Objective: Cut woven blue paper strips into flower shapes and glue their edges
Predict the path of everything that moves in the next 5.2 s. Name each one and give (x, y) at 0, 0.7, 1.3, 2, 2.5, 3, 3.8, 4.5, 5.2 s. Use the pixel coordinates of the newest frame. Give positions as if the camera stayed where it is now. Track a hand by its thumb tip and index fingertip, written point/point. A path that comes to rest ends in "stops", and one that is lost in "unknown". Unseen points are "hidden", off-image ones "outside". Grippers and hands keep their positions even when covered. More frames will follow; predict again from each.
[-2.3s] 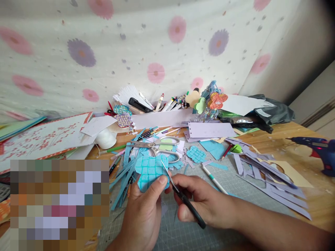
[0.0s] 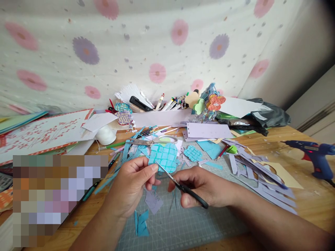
blue woven paper flower: (163, 158) (156, 153) (155, 158) (153, 160) (156, 161) (173, 169) (175, 163) (163, 155) (170, 164)
black-handled scissors: (182, 186) (183, 183) (178, 185) (175, 183) (188, 164) (195, 153) (201, 154) (192, 155) (192, 163)
left hand: (160, 164)/(150, 176) (163, 166)/(159, 168) (165, 168)/(161, 167) (164, 168)/(160, 165) (161, 163)/(158, 152) (166, 166)/(165, 174) (170, 166)/(165, 175) (159, 160)/(152, 170) (164, 167)/(164, 168)
right hand: (181, 208)/(170, 197) (183, 201)/(170, 189) (173, 203)/(167, 189) (170, 202)/(168, 191) (174, 178)/(175, 162) (181, 165)/(182, 154) (189, 158)/(187, 146) (196, 162)/(191, 148) (190, 158)/(186, 158)

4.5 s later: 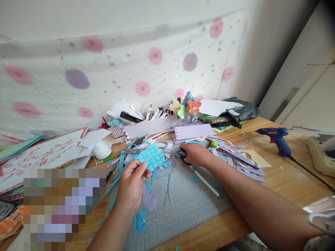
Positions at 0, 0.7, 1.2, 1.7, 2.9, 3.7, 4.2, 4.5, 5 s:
blue woven paper flower: (152, 158) (158, 164) (163, 171) (164, 169) (164, 178) (164, 172) (163, 172) (156, 168) (151, 166)
black-handled scissors: (181, 155) (178, 163) stops
blue hot glue gun: (276, 137) (276, 137) (276, 137) (276, 137) (276, 137) (283, 133) (271, 124) (209, 131) (188, 157)
left hand: (149, 162)/(144, 171) (152, 167)/(153, 168) (158, 171)/(161, 169) (158, 171)/(162, 169) (161, 179)/(167, 179) (158, 179)/(161, 175) (156, 178)/(158, 175) (150, 175)/(152, 171) (146, 173)/(149, 168)
right hand: (185, 160)/(180, 150) (173, 156)/(172, 157) (170, 168)/(170, 172) (171, 163)/(172, 167) (170, 174)/(170, 178) (275, 139)/(286, 138) (264, 136)/(267, 134) (207, 145)/(204, 140) (183, 172)/(185, 171)

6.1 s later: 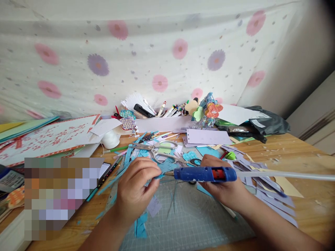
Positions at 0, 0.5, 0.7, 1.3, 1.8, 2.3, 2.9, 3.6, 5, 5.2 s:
blue woven paper flower: (159, 177) (167, 174) (172, 177) (160, 173) (170, 173) (175, 184) (177, 182) (176, 183) (182, 178) (182, 178)
blue hot glue gun: (205, 174) (213, 158) (207, 159) (209, 163) (212, 159) (210, 162) (210, 161) (208, 160) (213, 154) (213, 154)
left hand: (156, 174)/(164, 175) (162, 173)/(161, 171) (166, 173)/(164, 169) (152, 163)/(152, 165) (167, 175)/(165, 177) (175, 181)/(178, 179) (174, 180)/(179, 182) (174, 175)/(172, 176) (178, 176)/(175, 181) (176, 173)/(174, 182)
right hand: (198, 174)/(203, 184) (194, 165)/(197, 167) (190, 167)/(191, 169) (192, 173)/(192, 175) (191, 168)/(189, 167) (189, 176)/(188, 174) (188, 181)/(188, 174) (188, 178)/(190, 173) (190, 166)/(191, 159) (190, 165)/(191, 159)

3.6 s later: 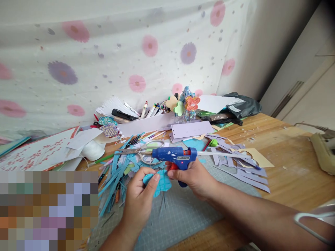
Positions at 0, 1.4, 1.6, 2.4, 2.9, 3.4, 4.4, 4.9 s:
blue woven paper flower: (159, 182) (166, 176) (166, 176) (166, 173) (164, 170) (159, 168) (157, 164) (154, 163)
blue hot glue gun: (177, 156) (182, 149) (182, 149) (183, 147) (183, 147) (184, 146) (185, 142) (211, 121)
left hand: (158, 175)/(157, 177) (161, 175)/(160, 180) (159, 172)/(159, 182) (166, 177)/(168, 180) (162, 176)/(163, 178) (157, 172)/(154, 182) (154, 170)/(150, 178) (152, 169)/(147, 178)
right hand: (168, 175)/(171, 170) (171, 163)/(173, 156) (171, 162)/(173, 155) (172, 161)/(174, 154) (172, 160)/(174, 154) (174, 159)/(176, 156) (186, 167)/(180, 155) (207, 135)/(206, 129)

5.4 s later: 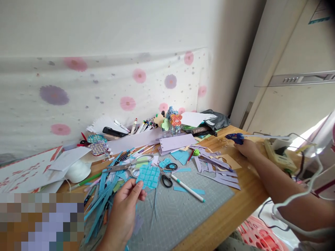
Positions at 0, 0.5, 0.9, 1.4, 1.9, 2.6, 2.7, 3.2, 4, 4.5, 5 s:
blue woven paper flower: (148, 176) (154, 182) (152, 179) (150, 184) (151, 183) (153, 185) (153, 185) (151, 185) (150, 188) (146, 189) (146, 188)
left hand: (143, 182)/(140, 192) (150, 186)/(146, 196) (140, 181)/(141, 180) (144, 183)/(143, 194) (148, 186)/(146, 196) (147, 184)/(144, 194) (146, 184)/(144, 194) (144, 183)/(144, 188) (145, 184)/(143, 190) (142, 182)/(141, 189) (143, 182)/(141, 190)
right hand: (237, 135)/(237, 133) (174, 158)/(171, 155) (161, 177)/(155, 182) (160, 167)/(157, 165) (154, 173)/(162, 179) (154, 177)/(167, 183) (153, 178)/(167, 183) (152, 184)/(163, 192) (151, 192)/(166, 192) (150, 191)/(162, 194) (150, 190)/(163, 193)

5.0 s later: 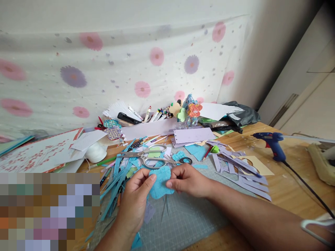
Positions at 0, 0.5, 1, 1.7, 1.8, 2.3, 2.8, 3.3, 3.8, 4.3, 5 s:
blue woven paper flower: (160, 181) (159, 181) (160, 180) (159, 180) (159, 179) (162, 176) stops
right hand: (166, 185)/(177, 189) (164, 187)/(178, 190) (164, 185)/(179, 186) (164, 183)/(175, 186) (164, 182)/(175, 186) (166, 177)/(180, 179) (167, 181)/(181, 184) (166, 179)/(177, 185) (165, 181)/(173, 185) (165, 179)/(173, 184) (165, 183)/(170, 186)

